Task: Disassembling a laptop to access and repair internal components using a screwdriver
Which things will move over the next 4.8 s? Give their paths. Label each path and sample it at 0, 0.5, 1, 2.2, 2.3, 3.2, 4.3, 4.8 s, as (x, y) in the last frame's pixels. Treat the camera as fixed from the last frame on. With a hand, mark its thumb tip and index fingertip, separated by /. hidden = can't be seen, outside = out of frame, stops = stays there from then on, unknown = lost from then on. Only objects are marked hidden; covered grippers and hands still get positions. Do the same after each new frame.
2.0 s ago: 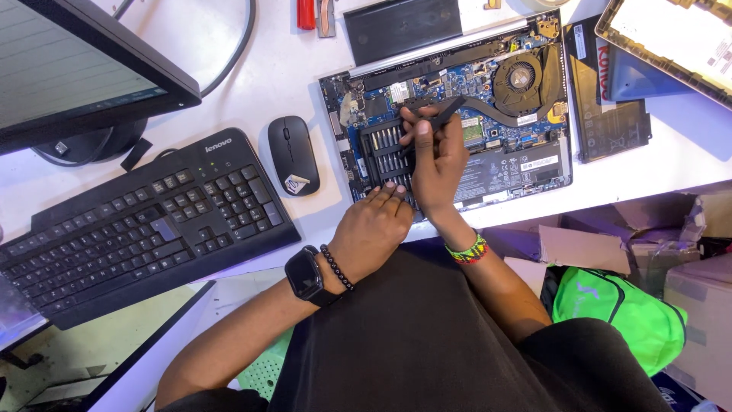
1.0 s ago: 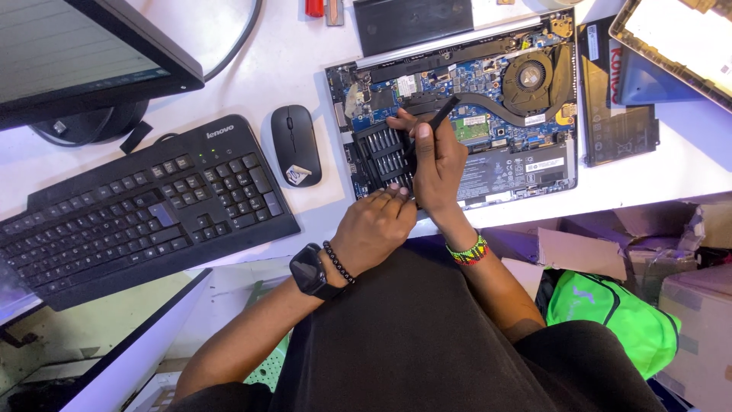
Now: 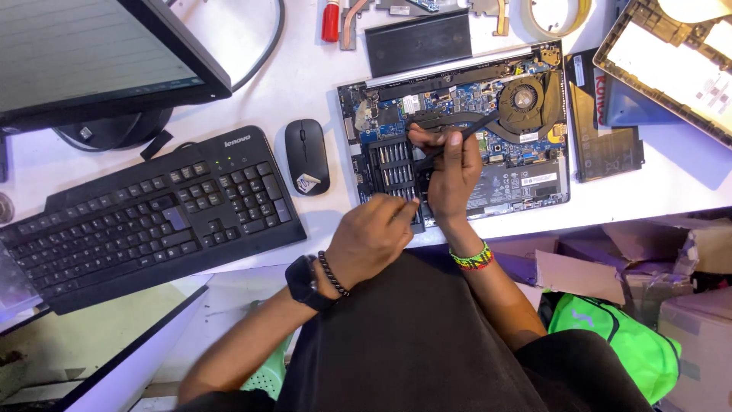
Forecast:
black screwdriver handle: (463, 135) (493, 220) (494, 215) (482, 194) (484, 192) (411, 214) (395, 229) (405, 212)
small silver screwdriver bit: hidden (414, 216) (427, 216) (437, 217) (435, 214) hidden hidden hidden
left hand: (410, 215)/(416, 206) (405, 219)/(403, 210) (414, 219)/(413, 209) (395, 212)/(388, 190) (394, 212)/(397, 189) (367, 245)/(371, 235) (343, 239)/(347, 226) (366, 238)/(369, 231)
right hand: (459, 136)/(437, 144) (478, 221)/(487, 213) (488, 221)/(487, 212) (488, 199)/(477, 191) (489, 197)/(478, 189) (386, 217)/(398, 213) (385, 227)/(380, 233) (381, 220)/(368, 211)

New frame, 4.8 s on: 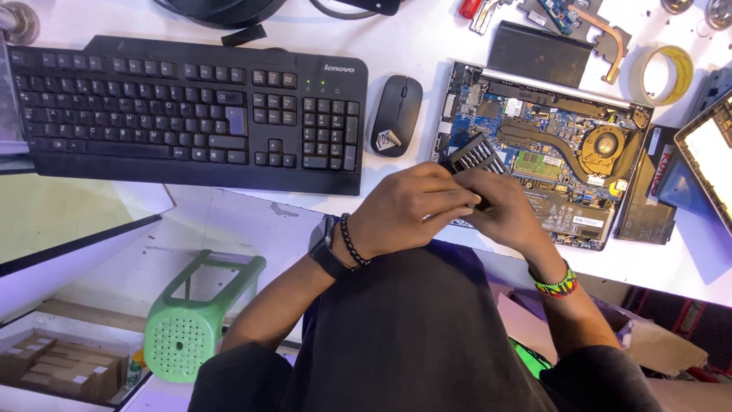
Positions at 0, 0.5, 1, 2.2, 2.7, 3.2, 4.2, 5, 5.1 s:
black screwdriver handle: (489, 201) (513, 186) (651, 206) (611, 208) (607, 208) (607, 209) (584, 210) (549, 221) (549, 221)
black screwdriver bit tray: (478, 162) (478, 162) (478, 162) (492, 182) (491, 190) (494, 188) (509, 196) (503, 204) (503, 204)
left hand: (470, 208)/(477, 203) (468, 202)/(471, 178) (548, 219)/(541, 217) (529, 208)/(519, 205) (527, 201)/(518, 197) (531, 199)/(524, 196) (536, 188)/(532, 181) (524, 188)/(515, 185) (521, 189)/(514, 186)
right hand: (453, 202)/(447, 189) (494, 193)/(494, 189) (626, 211)/(629, 208) (596, 205)/(598, 200) (593, 206)/(594, 201) (592, 207)/(594, 200) (584, 215)/(564, 206) (538, 213)/(539, 199) (539, 217)/(539, 198)

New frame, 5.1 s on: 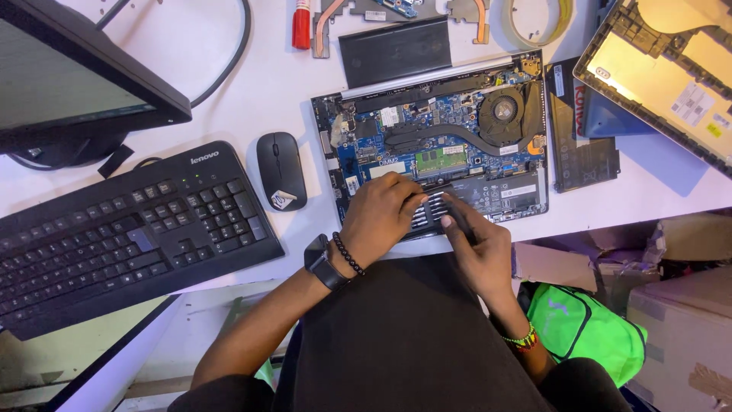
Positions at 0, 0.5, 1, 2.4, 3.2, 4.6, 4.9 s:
black screwdriver handle: (460, 220) (451, 221) (440, 224) (455, 209) (454, 219) stops
black screwdriver bit tray: (416, 214) (408, 214) (406, 215) (418, 220) (409, 227) stops
left hand: (425, 196)/(422, 190) (412, 203)/(421, 194) (406, 206)/(420, 195) (432, 202)/(422, 195) (428, 198)/(438, 194) (413, 199)/(435, 196) (409, 198)/(435, 193)
right hand: (447, 220)/(444, 199) (440, 229)/(442, 202) (426, 231)/(435, 197) (465, 191)/(459, 183) (439, 225)/(460, 205) (432, 221)/(460, 201) (432, 221)/(458, 201)

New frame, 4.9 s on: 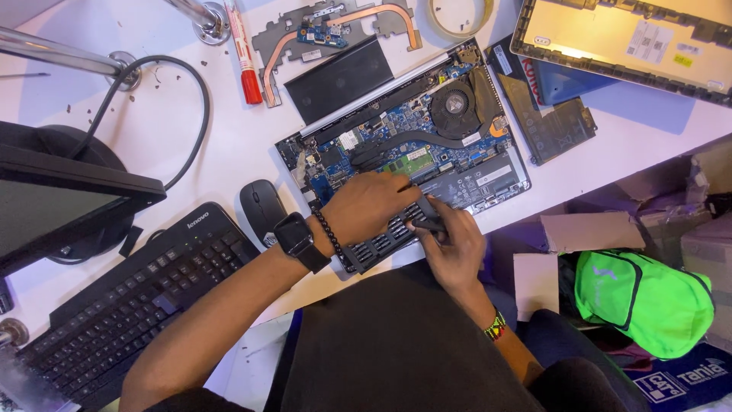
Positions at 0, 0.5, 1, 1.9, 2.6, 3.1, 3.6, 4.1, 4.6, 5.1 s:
black screwdriver handle: (431, 219) (424, 219) (424, 222) (426, 225) (443, 204) (432, 224) (387, 266) (378, 279) (371, 267) (364, 266)
black screwdriver bit tray: (387, 237) (387, 238) (387, 241) (389, 238) (400, 223) (427, 185) stops
small silver screwdriver bit: hidden hidden hidden hidden (316, 241) (317, 268) (334, 295) (333, 299) (328, 294) (332, 281)
left hand: (385, 209)/(407, 199) (388, 218)/(400, 202) (384, 219)/(398, 202) (383, 211)/(390, 208) (313, 248)/(302, 219) (317, 273)/(317, 261) (336, 302)/(334, 294) (329, 300)/(328, 296) (316, 294)/(313, 290) (331, 291)/(330, 280)
right hand: (410, 226)/(430, 201) (409, 225)/(428, 203) (405, 228)/(427, 206) (409, 230)/(429, 207) (424, 208)/(434, 186) (423, 231)/(417, 212) (381, 278)/(382, 256) (365, 292)/(373, 276) (357, 280)/(362, 266) (346, 269)/(356, 259)

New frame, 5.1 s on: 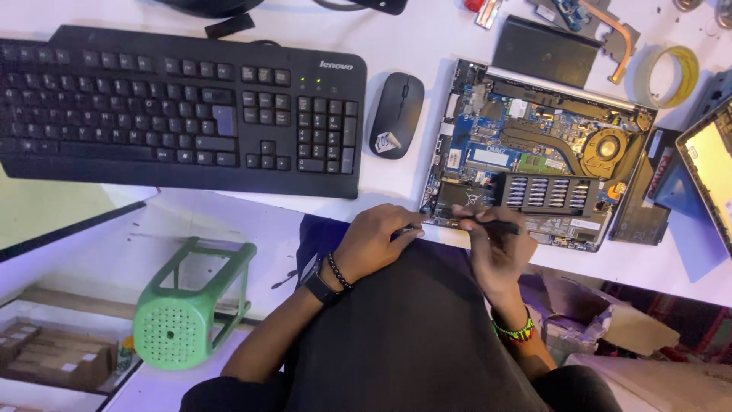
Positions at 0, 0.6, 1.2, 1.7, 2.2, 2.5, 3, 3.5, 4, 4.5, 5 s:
black screwdriver handle: (480, 227) (468, 225) (453, 233) hidden hidden hidden hidden hidden hidden hidden hidden
left hand: (421, 229)/(425, 219) (414, 224)/(421, 215) (421, 218)/(428, 206) (460, 253)/(468, 242) (452, 237)/(469, 233) (459, 249)/(452, 242) (466, 223)/(453, 224) (450, 214)/(451, 215) (464, 215)/(455, 223) (491, 232)/(472, 217) (474, 235)/(464, 222)
right hand: (456, 218)/(476, 217) (452, 215)/(466, 221) (441, 220)/(436, 225) (449, 241)/(446, 228) (451, 227)/(444, 229) (429, 239)/(437, 228) (385, 230)/(395, 213) (418, 206)/(419, 177) (459, 193)/(467, 203) (452, 205)/(459, 194) (439, 222)/(449, 208)

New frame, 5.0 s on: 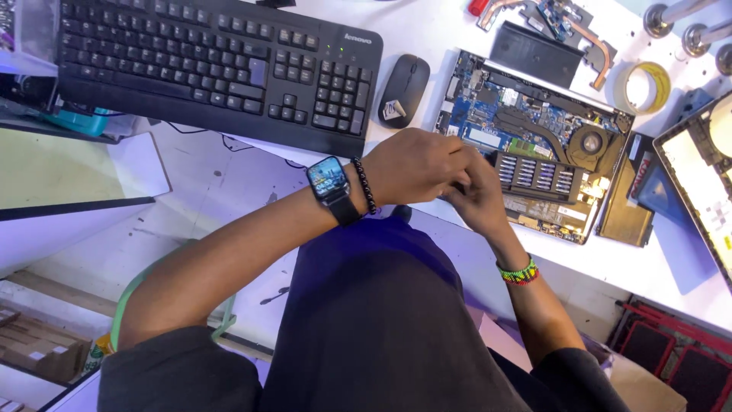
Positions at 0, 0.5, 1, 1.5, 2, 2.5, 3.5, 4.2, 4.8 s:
black screwdriver handle: hidden hidden (478, 152) (517, 177) (544, 189) (555, 192) (565, 192) (620, 250) (609, 241)
small silver screwdriver bit: hidden hidden (440, 169) (477, 189) (501, 202) (518, 209) (519, 202) hidden hidden
left hand: (464, 179)/(456, 166) (468, 182)/(458, 160) (426, 179)/(434, 173) (426, 184)/(428, 177) (430, 177)/(430, 170) (436, 157)/(440, 157) (412, 94)/(411, 94) (473, 130)/(472, 130) (641, 92)/(640, 98)
right hand: (434, 183)/(445, 171) (449, 168)/(449, 165) (470, 156)/(474, 147) (504, 182)/(509, 171) (536, 193)/(538, 181) (546, 197)/(546, 186) (571, 196)/(567, 184) (606, 229)/(608, 237) (606, 225)/(600, 229)

